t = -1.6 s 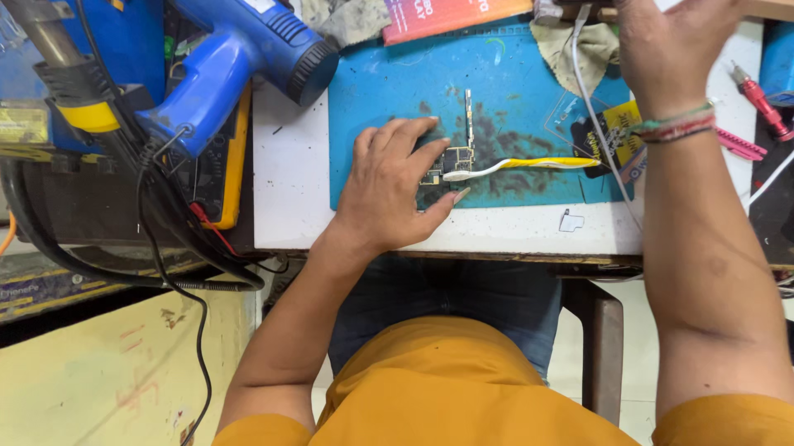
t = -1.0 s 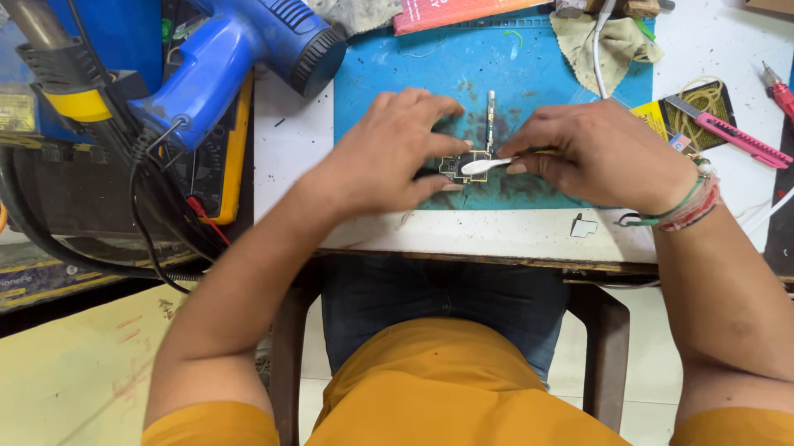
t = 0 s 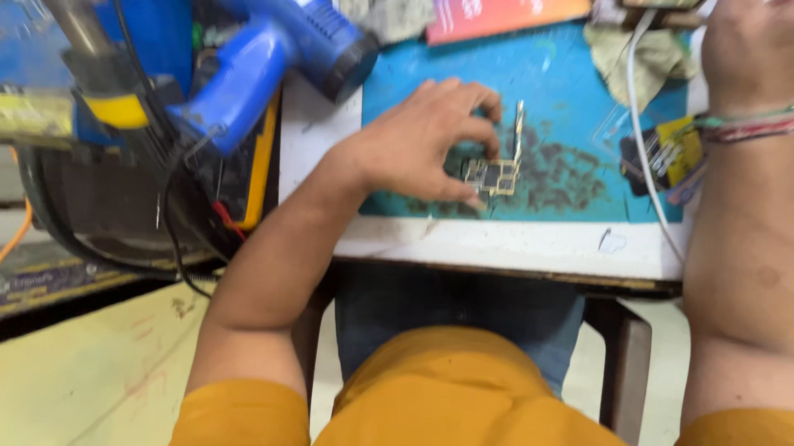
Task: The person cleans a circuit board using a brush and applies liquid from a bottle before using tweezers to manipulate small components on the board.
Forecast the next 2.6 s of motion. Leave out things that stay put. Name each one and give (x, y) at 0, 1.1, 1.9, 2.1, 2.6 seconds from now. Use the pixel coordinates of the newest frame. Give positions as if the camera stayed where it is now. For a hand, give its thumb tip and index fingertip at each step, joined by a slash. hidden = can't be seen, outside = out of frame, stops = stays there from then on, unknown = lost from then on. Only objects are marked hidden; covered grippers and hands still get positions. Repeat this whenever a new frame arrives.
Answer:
yellow and white toothbrush: hidden hidden hidden (580, 114) (546, 151)

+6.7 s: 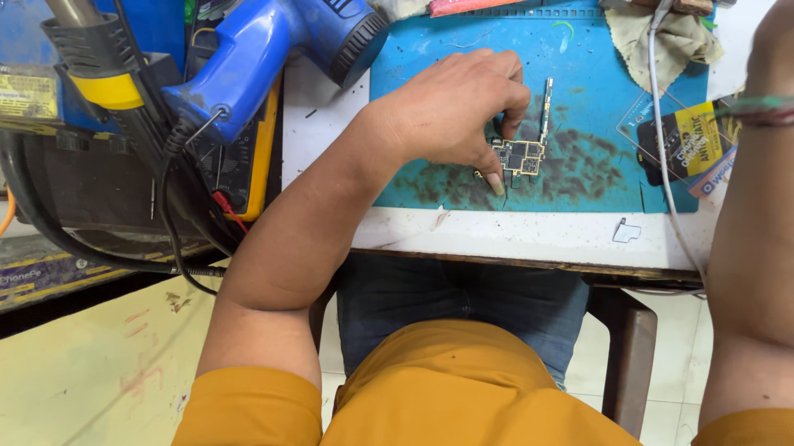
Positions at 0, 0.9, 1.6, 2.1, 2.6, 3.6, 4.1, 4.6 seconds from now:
yellow and white toothbrush: hidden (570, 147) (571, 161) (585, 164) (586, 163) (572, 161) (557, 177) (610, 217)
gold-edged circuit board with long arm: (517, 156) (530, 152) (534, 149) (532, 151) (533, 159) (537, 169) (537, 170) (554, 147)
white work board with blue mat: (541, 109) (541, 109) (541, 109) (541, 109) (541, 109) (541, 109) (541, 109) (547, 86)
left hand: (498, 184)/(499, 135) (500, 185)/(506, 133) (499, 185)/(505, 135) (498, 192)/(504, 142) (500, 193)/(504, 142) (501, 195)/(506, 147) (503, 200)/(516, 155) (483, 234)/(429, 153)
right hand: (703, 4)/outside (570, 160)/(569, 149) (575, 166)/(580, 158) (576, 175)/(583, 161) (590, 171)/(592, 161) (569, 172)/(569, 159) (569, 183)/(572, 175) (601, 210)/(618, 170)

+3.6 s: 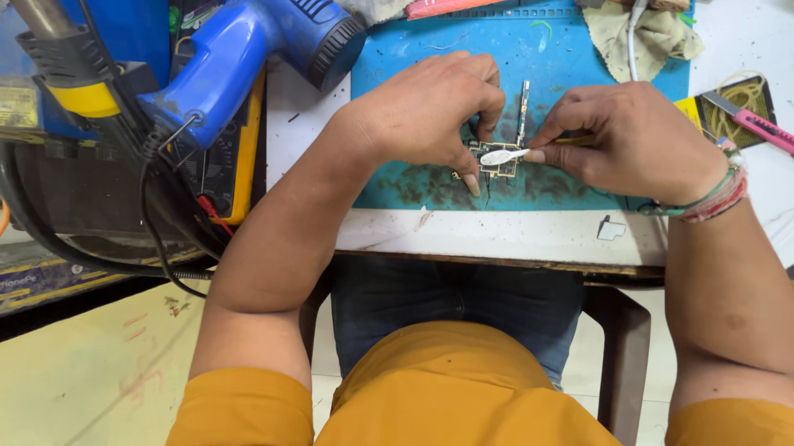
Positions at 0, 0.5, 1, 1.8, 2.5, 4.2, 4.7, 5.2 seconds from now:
yellow and white toothbrush: (540, 150) (526, 166) (582, 204) (599, 261) (602, 155) hidden hidden hidden
gold-edged circuit board with long arm: (495, 160) (495, 161) (510, 137) (510, 137) (510, 137) (495, 165) (488, 168) (490, 169)
white work board with blue mat: (517, 109) (517, 109) (513, 77) (513, 107) (521, 112) (514, 129) stops
left hand: (471, 185)/(474, 137) (473, 190)/(484, 145) (458, 225)/(402, 145) (433, 245)/(393, 180) (442, 218)/(368, 89) (480, 203)/(480, 161) stops
right hand: (537, 161)/(537, 148) (538, 172)/(540, 163) (574, 197)/(589, 158) (585, 221)/(596, 197) (580, 131)/(590, 101) unknown

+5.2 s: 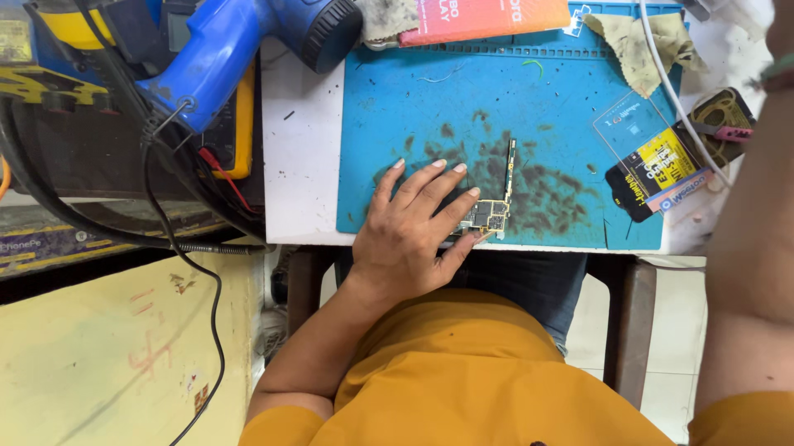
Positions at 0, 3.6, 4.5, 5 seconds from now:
gold-edged circuit board with long arm: (488, 216) (502, 253) stops
blue circuit board with silver frames: hidden (505, 153) (512, 175) (511, 178)
left hand: (474, 237)/(474, 193) (498, 179)/(500, 116) (485, 204)/(507, 155) (487, 206)/(509, 156)
right hand: (698, 5)/(703, 1) outside/(681, 10) (568, 179)/(574, 166) (570, 188)/(575, 178)

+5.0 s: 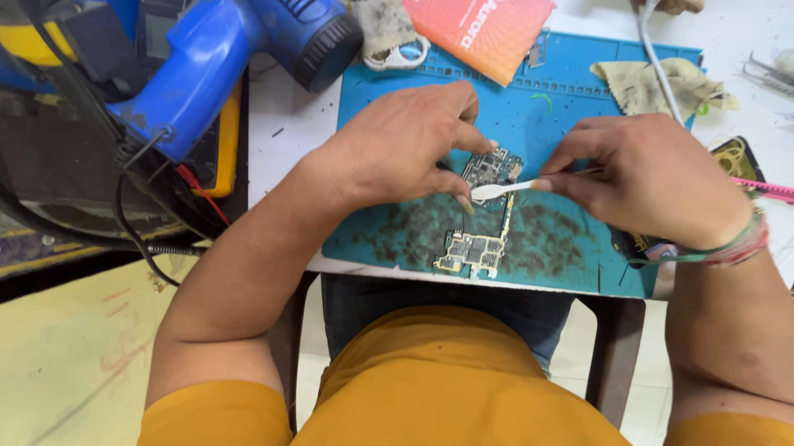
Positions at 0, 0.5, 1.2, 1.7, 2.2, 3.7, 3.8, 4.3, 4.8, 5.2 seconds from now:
yellow and white toothbrush: (536, 183) (539, 183) (604, 134) (502, 243) (623, 84) (562, 145) (580, 109) (569, 112) stops
gold-edged circuit board with long arm: (475, 251) (475, 251) (475, 251) (454, 227) (433, 234) stops
stained beige cloth: (658, 87) (658, 87) (658, 87) (658, 87) (658, 87) (658, 87) (658, 87) (658, 87) (613, 80) (528, 148)
left hand: (465, 204)/(490, 151) (465, 204)/(487, 152) (463, 200)/(484, 148) (464, 186)/(492, 148) (486, 205)/(493, 142) (472, 208)/(495, 160) (471, 209)/(495, 159) (468, 203)/(494, 153) stops
right hand: (553, 187)/(558, 176) (559, 182)/(568, 171) (606, 148)/(604, 133) (504, 261)/(490, 242) (600, 116)/(570, 117) (575, 137)/(595, 134) (594, 109)/(613, 108) (723, 61)/(727, 52) (631, 73)/(643, 68) (553, 159)/(552, 152)

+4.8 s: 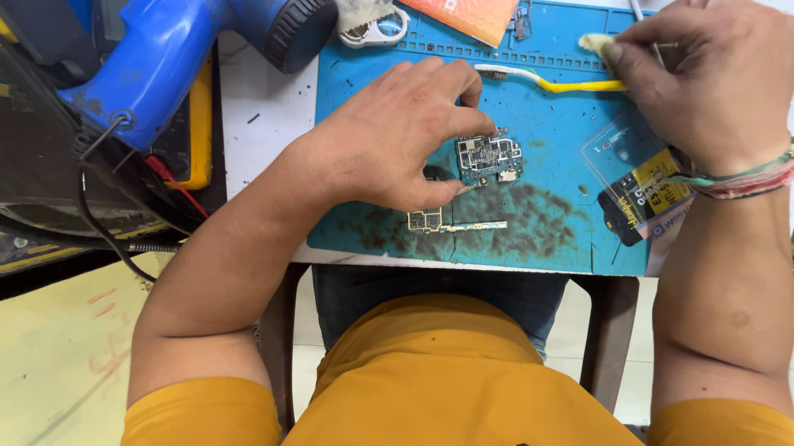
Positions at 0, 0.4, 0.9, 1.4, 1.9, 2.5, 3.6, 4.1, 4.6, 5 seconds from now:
blue circuit board with silver frames: (489, 160) (486, 159) (482, 155) (481, 159) (482, 159) (481, 160) (484, 141) stops
stained beige cloth: (608, 48) (513, 126) (469, 162) (466, 145) (478, 162) (482, 167) (573, 63) stops
dark brown bottle: hidden hidden hidden hidden hidden hidden hidden hidden outside (403, 66)
left hand: (452, 188)/(483, 131) (454, 189)/(482, 136) (457, 187)/(478, 136) (456, 191)/(475, 138) (457, 191)/(478, 137) (456, 192)/(479, 137) (421, 63)/(387, 2) unknown
right hand: (628, 43)/(640, 37) (545, 137)/(545, 129) (508, 183)/(486, 166) (510, 180)/(485, 165) (509, 189)/(489, 179) (506, 187)/(488, 175) (657, 65)/(633, 40) (609, 33)/(600, 16) (610, 20)/outside (625, 11)/outside

